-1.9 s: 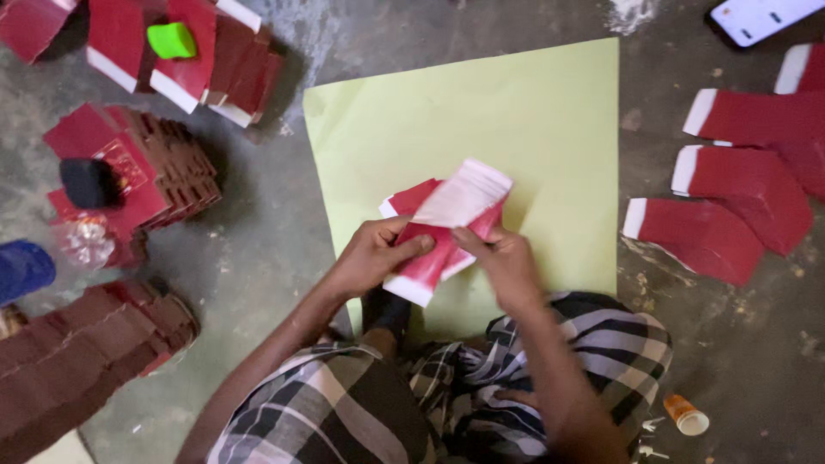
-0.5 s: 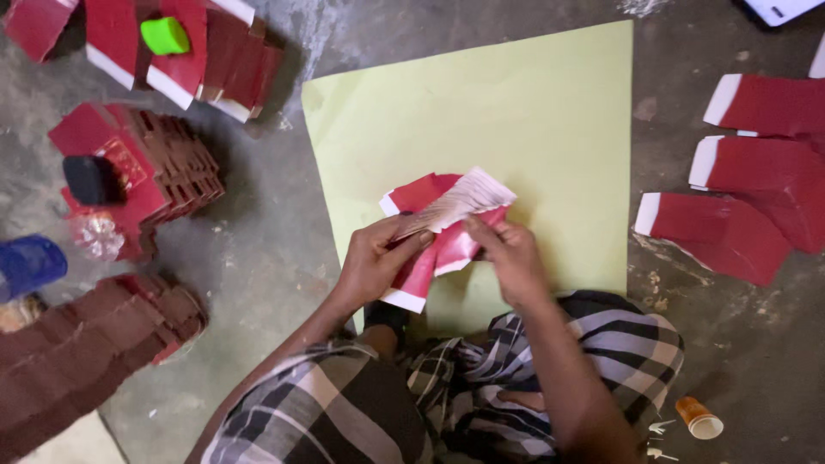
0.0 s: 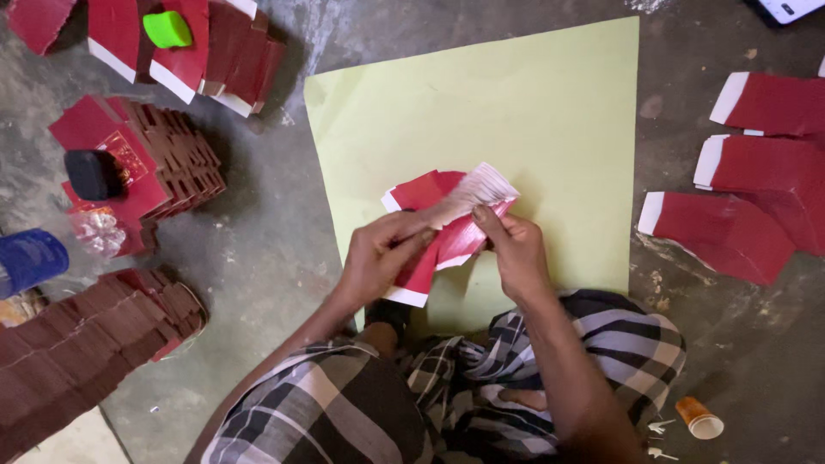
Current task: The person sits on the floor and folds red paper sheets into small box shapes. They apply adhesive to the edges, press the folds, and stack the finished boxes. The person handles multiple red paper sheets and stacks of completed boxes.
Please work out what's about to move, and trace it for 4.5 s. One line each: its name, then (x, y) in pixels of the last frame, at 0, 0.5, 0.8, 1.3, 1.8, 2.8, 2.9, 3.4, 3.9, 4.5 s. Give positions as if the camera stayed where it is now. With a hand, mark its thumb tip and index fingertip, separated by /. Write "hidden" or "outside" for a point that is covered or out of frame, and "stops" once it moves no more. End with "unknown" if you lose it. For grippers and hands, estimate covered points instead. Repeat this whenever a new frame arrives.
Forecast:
bunch of red paper sheets with white tabs: (447, 224) (445, 218) (441, 218) (433, 213) (403, 197) (416, 203) (416, 211) (407, 217) stops
left hand: (421, 233)/(423, 220) (413, 241)/(420, 214) (407, 231)/(408, 204) (395, 222)/(397, 202) (393, 197)/(393, 190) (391, 225)/(409, 185) (389, 236)/(406, 196) (409, 254)/(403, 203) (413, 244)/(407, 204) (411, 245)/(403, 199)
right hand: (474, 217)/(464, 229) (462, 217)/(456, 228) (453, 221)/(449, 232) (445, 218)/(447, 222) (472, 206)/(463, 195) (472, 206)/(469, 200) (474, 203)/(468, 196) (457, 190)/(463, 178) (438, 195)/(444, 175) (448, 189)/(452, 180)

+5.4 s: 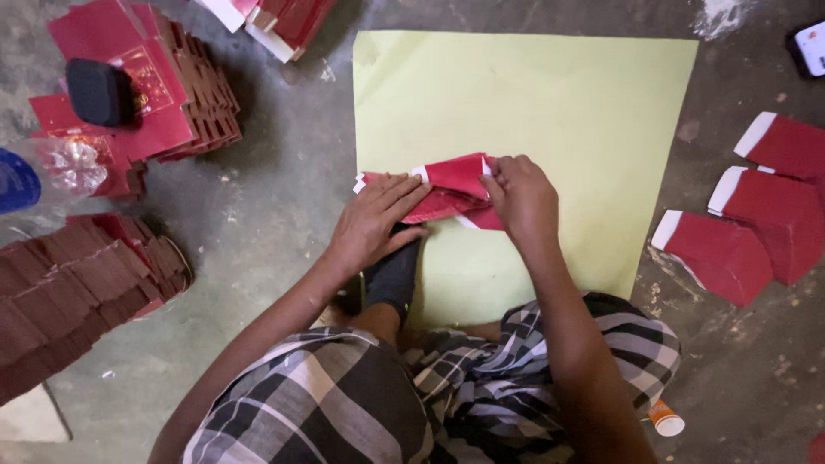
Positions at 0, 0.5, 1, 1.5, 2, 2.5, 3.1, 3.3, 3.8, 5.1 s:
right hand: (478, 174)/(488, 162) (474, 173)/(471, 169) (481, 171)/(488, 162) (464, 176)/(471, 162) (475, 172)/(483, 157) (474, 175)/(481, 160) (455, 174)/(462, 158) (449, 182)/(460, 157) (463, 166)/(467, 150) (450, 182)/(457, 156)

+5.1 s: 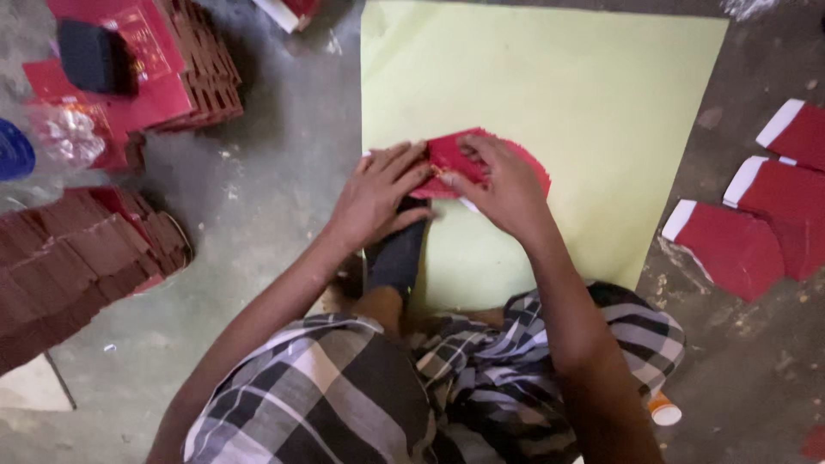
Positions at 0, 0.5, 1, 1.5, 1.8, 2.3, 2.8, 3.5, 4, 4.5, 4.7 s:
left hand: (427, 222)/(425, 173) (427, 213)/(428, 164) (429, 209)/(431, 158) (429, 224)/(428, 176) (430, 221)/(429, 171) (424, 217)/(426, 164) (425, 206)/(425, 156) (418, 205)/(426, 165) (406, 197)/(423, 174) (401, 196)/(423, 166) (399, 199)/(422, 167)
right hand: (460, 171)/(468, 144) (474, 156)/(484, 148) (463, 163)/(466, 148) (462, 170)/(471, 143) (453, 171)/(468, 145) (469, 149)/(471, 137) (464, 158)/(470, 153) (456, 164)/(470, 142) (459, 152)/(466, 134) (462, 153)/(470, 139) (468, 154)/(474, 140)

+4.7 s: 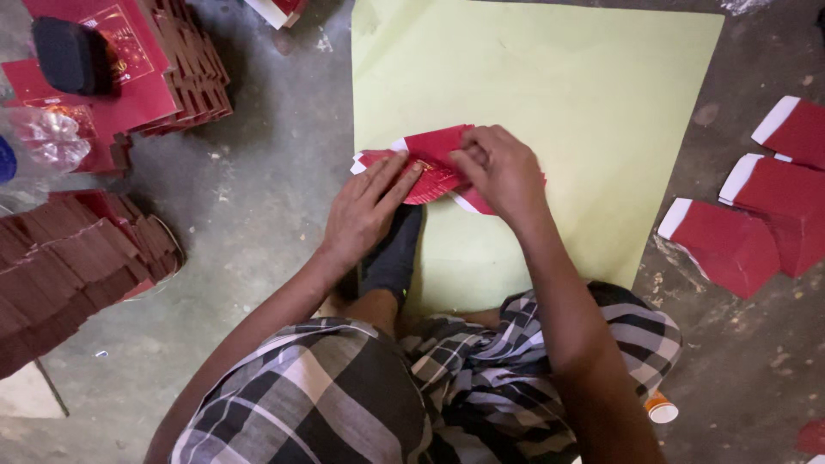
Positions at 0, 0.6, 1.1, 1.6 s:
right hand: (462, 153)/(468, 139) (440, 166)/(450, 143) (451, 157)/(462, 139) (443, 167)/(454, 148)

